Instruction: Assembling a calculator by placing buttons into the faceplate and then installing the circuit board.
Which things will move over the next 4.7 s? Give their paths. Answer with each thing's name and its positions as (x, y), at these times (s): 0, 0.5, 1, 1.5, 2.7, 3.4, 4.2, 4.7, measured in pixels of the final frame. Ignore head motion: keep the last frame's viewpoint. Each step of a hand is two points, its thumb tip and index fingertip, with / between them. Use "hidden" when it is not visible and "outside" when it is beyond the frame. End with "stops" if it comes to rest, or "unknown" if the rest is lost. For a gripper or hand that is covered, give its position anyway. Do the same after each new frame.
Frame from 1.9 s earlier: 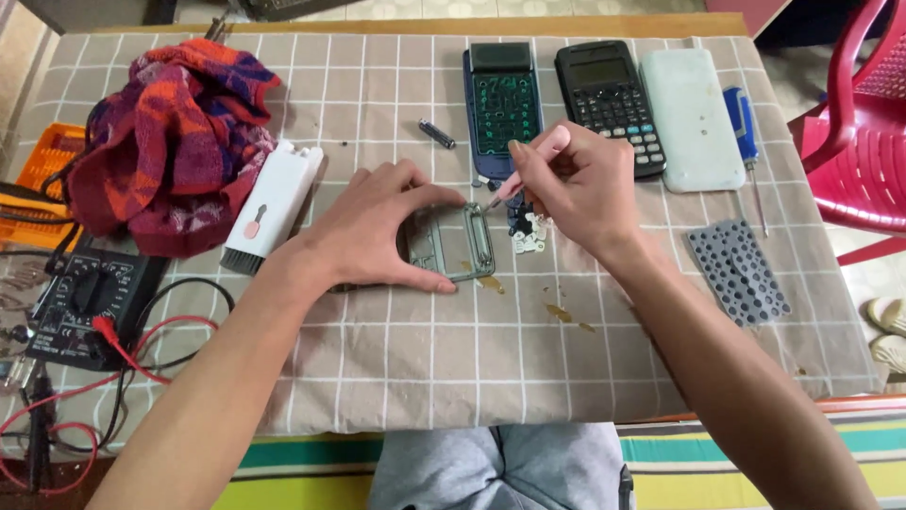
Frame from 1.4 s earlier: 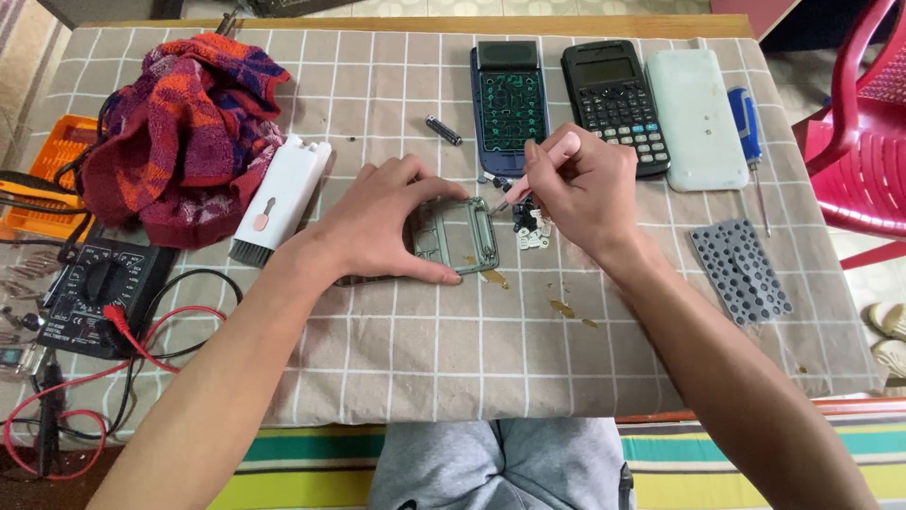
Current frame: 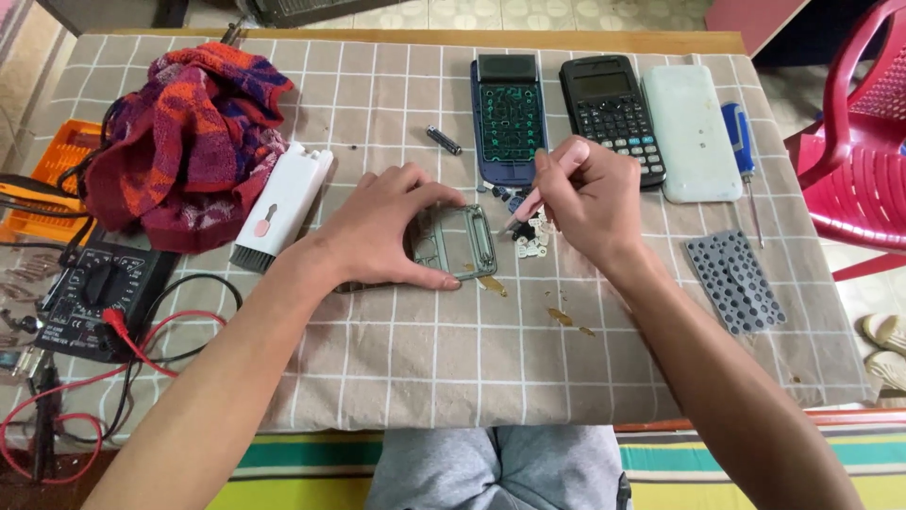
pink cleaning pen: (544, 190) (535, 191) (536, 196) (535, 205) (515, 226) stops
right hand: (538, 150)/(533, 187) (526, 158)/(522, 194) (522, 163)/(521, 198) (520, 171)/(517, 208) (502, 193)/(509, 229) (504, 190)/(516, 230) (478, 187)/(513, 221) (481, 192)/(510, 234)

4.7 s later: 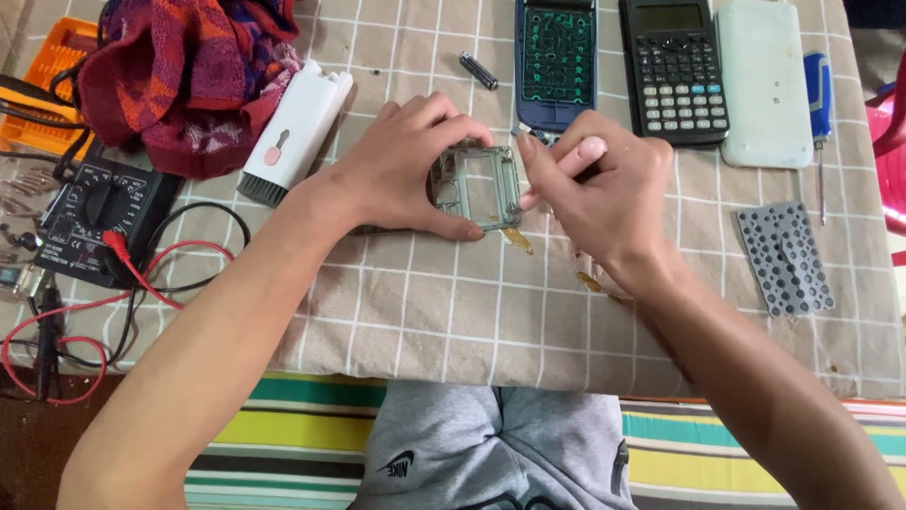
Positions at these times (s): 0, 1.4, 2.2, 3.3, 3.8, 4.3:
gray calculator faceplate: (456, 190) (451, 190) (453, 193) (475, 173) (473, 191) (471, 182)
pink cleaning pen: (558, 177) (536, 195) (553, 189) (607, 149) (579, 102) (610, 145)
left hand: (475, 241)/(486, 150) (483, 245)/(491, 148) (486, 246)/(492, 152) (511, 238)/(489, 118) (478, 243)/(480, 147) (476, 227)/(501, 134)
right hand: (523, 132)/(551, 185) (497, 181)/(532, 197) (510, 166)/(544, 193) (598, 91)/(601, 148) (569, 99)/(568, 81) (615, 99)/(612, 150)

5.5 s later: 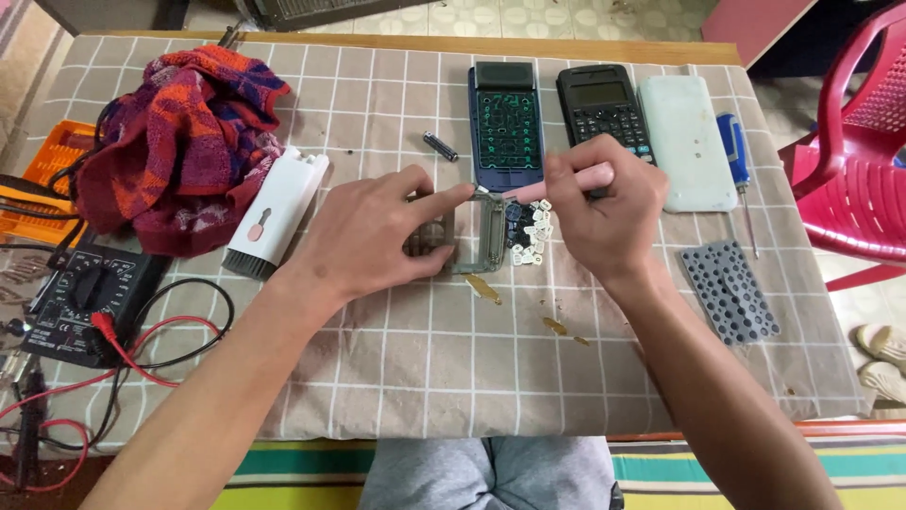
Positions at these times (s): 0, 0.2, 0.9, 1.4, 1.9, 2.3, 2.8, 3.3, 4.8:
gray calculator faceplate: (439, 235) (439, 237) (442, 241) (442, 241) (439, 242) (440, 249) (440, 264) (447, 266) (458, 266)
pink cleaning pen: (552, 186) (558, 189) (555, 198) (549, 198) (545, 189) (558, 192) (523, 215) (521, 225) (527, 237)
left hand: (451, 248)/(470, 195) (453, 248)/(470, 197) (456, 263)/(462, 196) (456, 262)/(459, 203) (460, 260)/(457, 204) (459, 266)/(454, 217) (470, 323)/(469, 230) (474, 318)/(472, 227) (482, 314)/(491, 212)
right hand: (560, 151)/(562, 191) (557, 146)/(555, 187) (559, 158)/(558, 200) (549, 157)/(550, 201) (548, 145)/(543, 189) (557, 149)/(555, 191) (493, 181)/(515, 213) (489, 203)/(505, 233) (493, 204)/(512, 243)

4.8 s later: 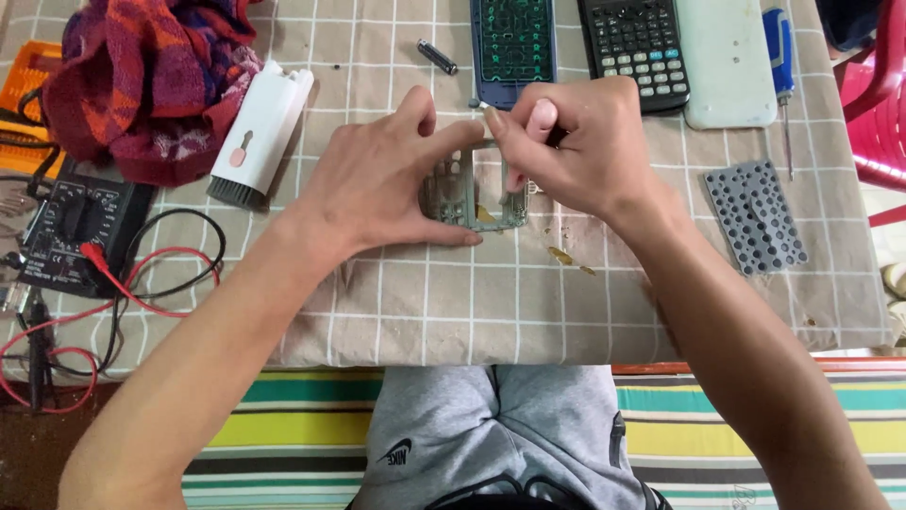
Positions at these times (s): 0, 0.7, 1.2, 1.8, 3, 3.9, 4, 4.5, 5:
pink cleaning pen: (527, 150) (515, 167) (500, 173) (500, 167) (510, 125) (546, 103) (550, 100) (543, 100) (537, 102)
left hand: (479, 242)/(489, 128) (476, 244)/(465, 138) (474, 251)/(463, 146) (473, 254)/(467, 155) (474, 251)/(445, 158) (474, 256)/(450, 160) (473, 256)/(451, 160) (469, 263)/(445, 164) (470, 263)/(448, 162)
right hand: (487, 110)/(509, 158) (474, 131)/(505, 181) (463, 138)/(480, 180) (462, 136)/(479, 173) (481, 104)/(492, 124) (522, 50)/(539, 111) (528, 46)/(550, 110) (518, 43)/(547, 112) (513, 48)/(535, 111)

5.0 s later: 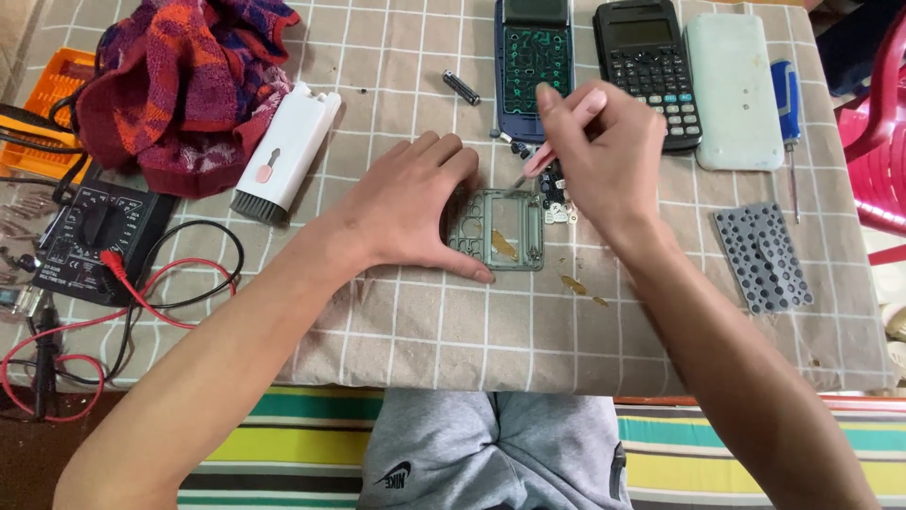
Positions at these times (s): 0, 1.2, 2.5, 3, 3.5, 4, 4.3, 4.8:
pink cleaning pen: (562, 139) (559, 144) (544, 148) (517, 208) (530, 171) (533, 172) (526, 190) (531, 179)
right hand: (542, 88)/(560, 147) (539, 94)/(550, 145) (521, 101)/(534, 151) (478, 182)/(497, 220) (503, 137)/(515, 168) (507, 135)/(515, 168) (499, 166)/(511, 192) (507, 156)/(516, 182)

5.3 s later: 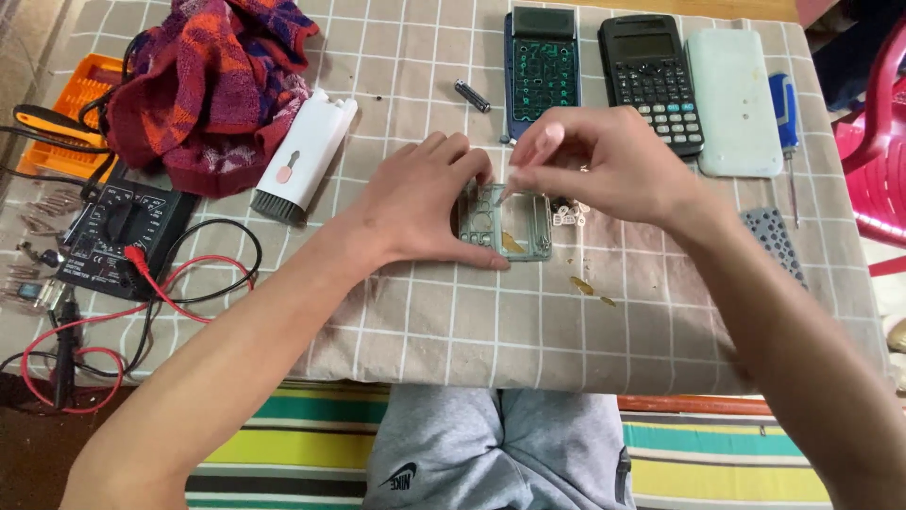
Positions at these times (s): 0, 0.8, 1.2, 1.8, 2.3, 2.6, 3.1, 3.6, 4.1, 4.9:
pink cleaning pen: (528, 166) (561, 198) (559, 193) (560, 196) (561, 196) (560, 198) (559, 194) (564, 200) (557, 220) (557, 193)
left hand: (507, 271)/(480, 187) (483, 280)/(483, 193) (482, 284)/(485, 199) (485, 281)/(486, 194) (483, 280)/(485, 196) (485, 280)/(486, 195) (485, 280)/(488, 197) (485, 279)/(484, 198) (488, 280)/(488, 197) (492, 281)/(493, 197)
right hand: (515, 178)/(511, 159) (542, 193)/(547, 194) (543, 185)/(546, 193) (533, 192)/(540, 204) (539, 178)/(539, 196) (536, 184)/(541, 199) (538, 182)/(541, 198) (534, 193)/(543, 215) (533, 210)/(540, 231) (534, 186)/(545, 192)

